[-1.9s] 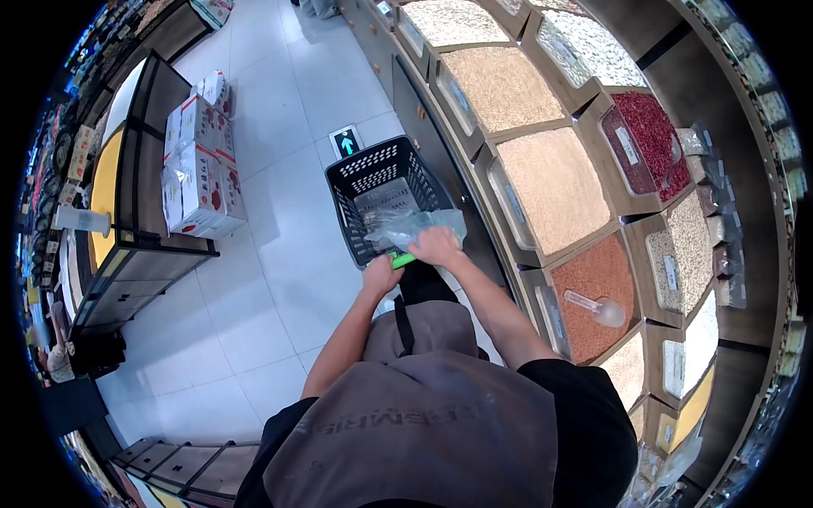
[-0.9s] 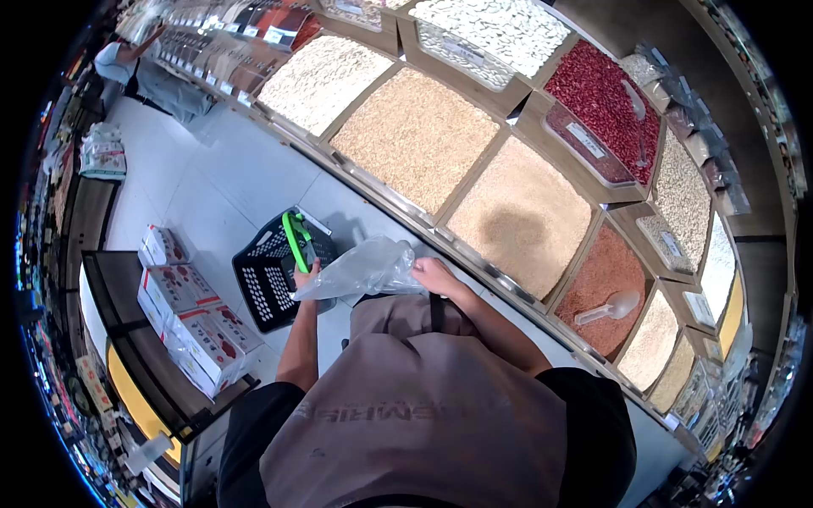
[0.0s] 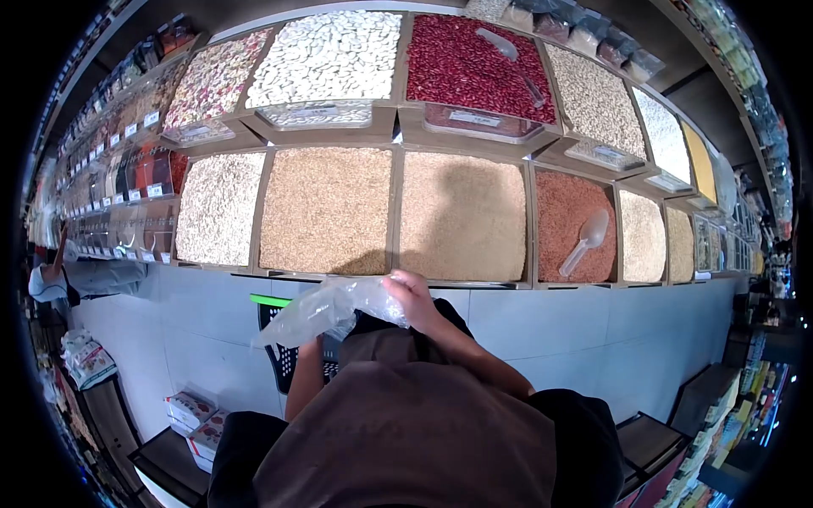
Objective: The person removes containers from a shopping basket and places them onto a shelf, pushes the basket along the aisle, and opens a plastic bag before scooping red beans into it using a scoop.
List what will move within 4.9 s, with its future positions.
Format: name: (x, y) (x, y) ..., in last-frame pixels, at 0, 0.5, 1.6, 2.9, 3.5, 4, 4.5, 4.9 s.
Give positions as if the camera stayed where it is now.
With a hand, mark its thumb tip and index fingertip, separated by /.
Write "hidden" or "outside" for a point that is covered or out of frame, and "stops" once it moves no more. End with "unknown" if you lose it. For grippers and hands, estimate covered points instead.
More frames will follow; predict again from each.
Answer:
clear plastic bag: (328, 310) (417, 227) (605, 312) (472, 221) (463, 223) (455, 222) (452, 221) (403, 199)
translucent plastic scoop: (504, 51) (504, 51) (504, 51) (502, 47) (507, 48) (516, 39) (509, 49) (520, 56)
left hand: (311, 296)/(309, 291) (379, 280)/(406, 264) (587, 317)/(571, 274) (432, 222)/(437, 225) (418, 219)/(422, 226) (408, 210)/(411, 217) (405, 218)/(410, 223) (346, 181)/(353, 190)
right hand: (384, 281)/(388, 294) (491, 251)/(473, 256) (634, 328)/(627, 298) (524, 77)/(532, 80) (533, 75)/(542, 72) (551, 73)/(557, 61) (530, 74)/(545, 79) (557, 68)/(571, 75)

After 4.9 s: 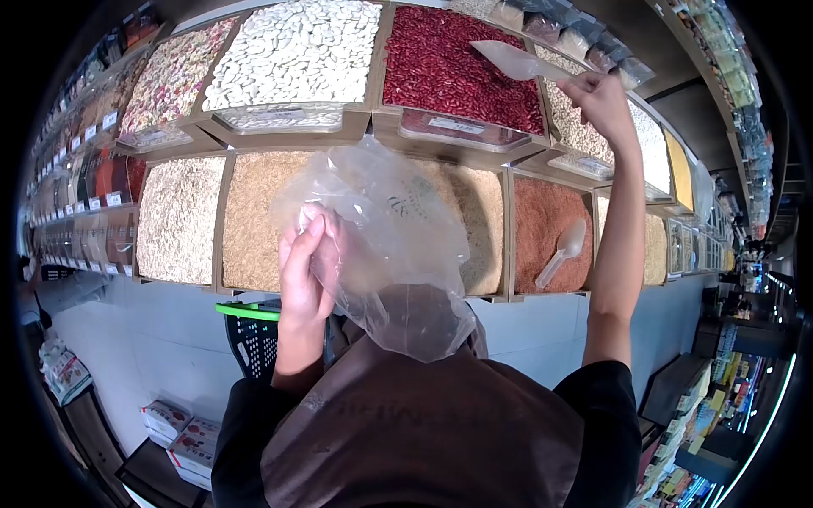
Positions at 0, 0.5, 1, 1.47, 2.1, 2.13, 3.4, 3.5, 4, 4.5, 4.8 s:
clear plastic bag: (384, 241) (425, 202) (449, 160) (450, 178) (453, 153) (453, 151) (411, 149) (402, 162) (397, 185) (389, 209) (395, 209)
translucent plastic scoop: (517, 62) (534, 112) (509, 94) (509, 96) (511, 84) (513, 83) (509, 160) (502, 167) (479, 199) (461, 227) (513, 190)
left hand: (315, 220)/(324, 229) (364, 197)/(366, 200) (408, 188)/(412, 186) (404, 190)/(420, 177) (426, 178)/(430, 173) (429, 172)/(433, 165) (427, 159)/(441, 155) (429, 173)/(442, 170) (413, 220)/(417, 223) (378, 262)/(385, 261) (344, 227)/(344, 234)
right hand: (560, 82)/(571, 88) (575, 119)/(585, 130) (524, 107)/(537, 116) (524, 108)/(531, 113) (542, 112)/(549, 112) (544, 113)/(550, 113) (588, 195)/(592, 179) (586, 201)/(591, 182) (556, 220)/(561, 194) (523, 239)/(520, 218) (552, 222)/(553, 221)

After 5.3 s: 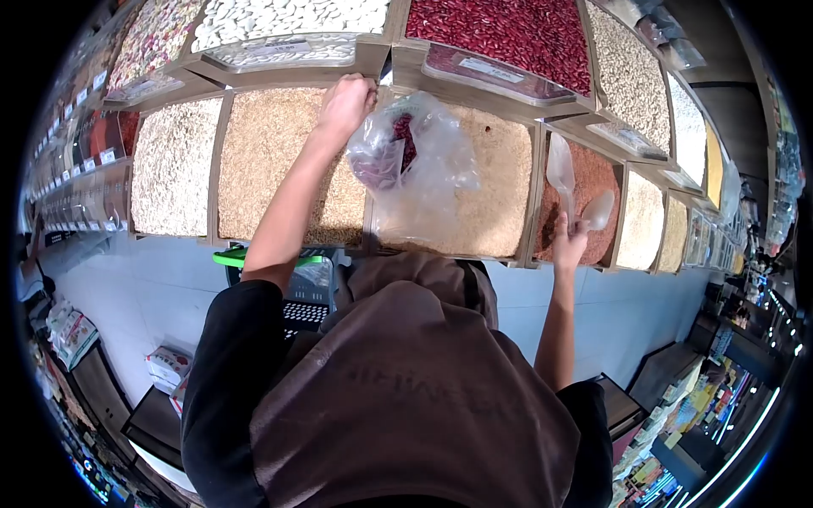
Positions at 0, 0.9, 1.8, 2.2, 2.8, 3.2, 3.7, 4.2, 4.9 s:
clear plastic bag: (412, 159) (412, 159) (412, 159) (410, 162) (401, 173) (401, 177) (405, 174) (411, 175) (415, 169)
left hand: (370, 94)/(371, 87) (362, 102)/(363, 98) (418, 189)/(415, 181) (392, 169)/(383, 156) (375, 175)/(370, 176) (386, 190)/(381, 190) (376, 135)/(366, 127) (374, 131)/(370, 134) (363, 136)/(360, 140)
right hand: (563, 213)/(564, 222) (503, 134)/(506, 125) (487, 127)/(486, 121) (407, 179)/(404, 172) (418, 136)/(437, 127) (417, 140)/(434, 129) (441, 150)/(448, 148) (448, 163)/(454, 159) (390, 165)/(386, 151)

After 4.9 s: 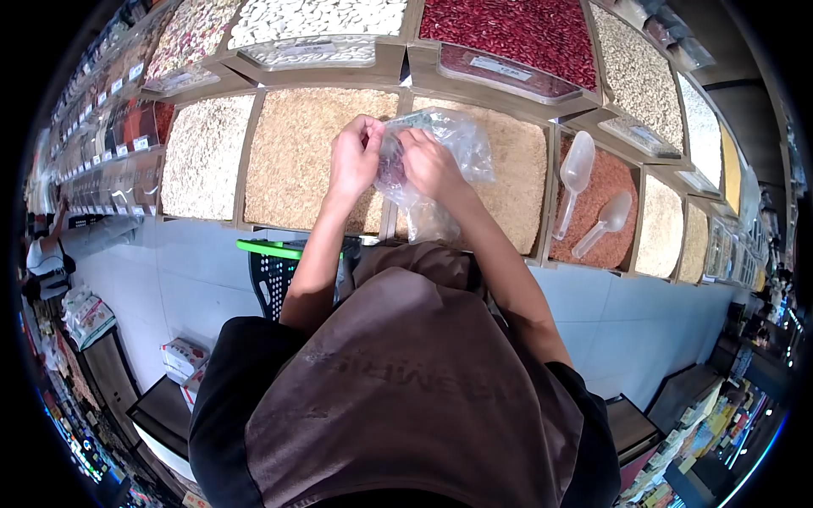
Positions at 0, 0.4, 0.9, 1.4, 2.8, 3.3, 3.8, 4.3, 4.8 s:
left hand: (382, 126)/(379, 130) (375, 126)/(373, 128) (367, 128)/(360, 128) (401, 171)/(394, 160) (393, 181)/(390, 176) (371, 176)/(366, 170) (394, 179)/(388, 168) (413, 178)/(409, 170) (414, 182)/(414, 173)
right hand: (407, 155)/(403, 143) (428, 164)/(420, 163) (440, 170)/(429, 156) (429, 163)/(422, 158) (424, 182)/(425, 172) (425, 181)/(426, 173) (436, 170)/(435, 167) (438, 181)/(436, 175) (438, 192)/(436, 175)

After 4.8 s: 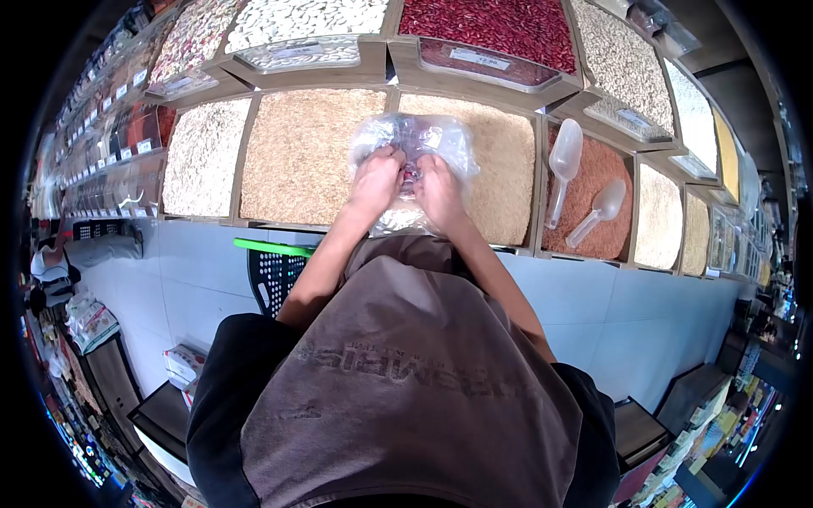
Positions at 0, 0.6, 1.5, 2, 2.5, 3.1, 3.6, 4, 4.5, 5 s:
clear plastic bag: (412, 159) (414, 160) (423, 170) (419, 162) (431, 155) (413, 163) (416, 163) (414, 167) (412, 172) (413, 174)
left hand: (400, 172)/(399, 163) (407, 181)/(404, 172) (405, 153)/(408, 154) (420, 198)/(420, 176) (403, 169)/(403, 152) (401, 176)/(401, 165) (395, 187)/(393, 176) (395, 197)/(394, 190) (384, 193)/(384, 189) (363, 177)/(364, 171)
right hand: (424, 182)/(421, 165) (424, 184)/(424, 173) (440, 169)/(435, 167) (448, 169)/(441, 169) (422, 201)/(413, 207) (435, 183)/(436, 188) (433, 201)/(446, 195) (438, 208)/(449, 196) (433, 212)/(443, 203) (427, 211)/(437, 209)

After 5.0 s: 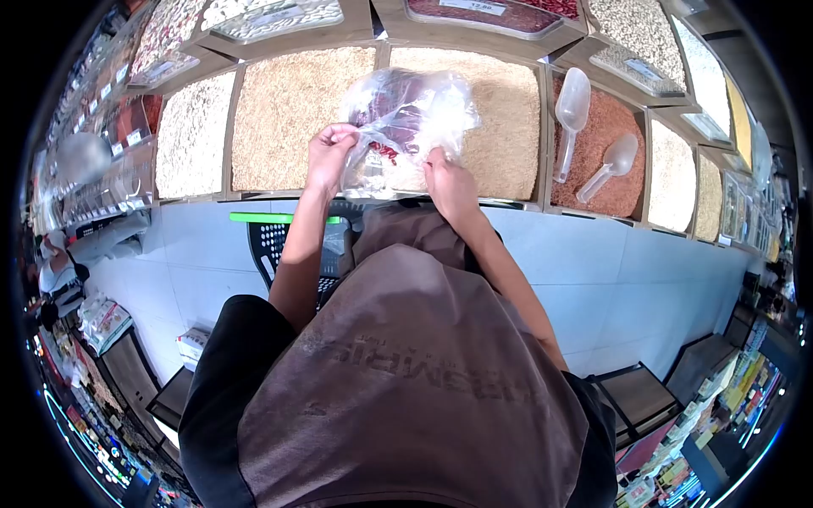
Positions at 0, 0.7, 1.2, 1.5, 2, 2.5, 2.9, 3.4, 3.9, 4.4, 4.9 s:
left hand: (355, 135)/(356, 128) (325, 137)/(327, 130) (325, 142)/(329, 134) (328, 140)/(334, 133) (363, 140)/(360, 133) (376, 140)/(374, 129) (356, 133)/(368, 135) (359, 140)/(366, 136) (357, 162)/(356, 149) (368, 154)/(367, 148) (400, 180)/(402, 171)
right hand: (425, 166)/(436, 163) (370, 175)/(372, 173) (348, 187)/(345, 194) (378, 138)/(373, 140) (391, 145)/(387, 124) (394, 137)/(389, 123) (403, 154)/(394, 129) (404, 158)/(398, 147) (406, 157)/(397, 152) (401, 165)/(395, 162) (413, 141)/(392, 95)

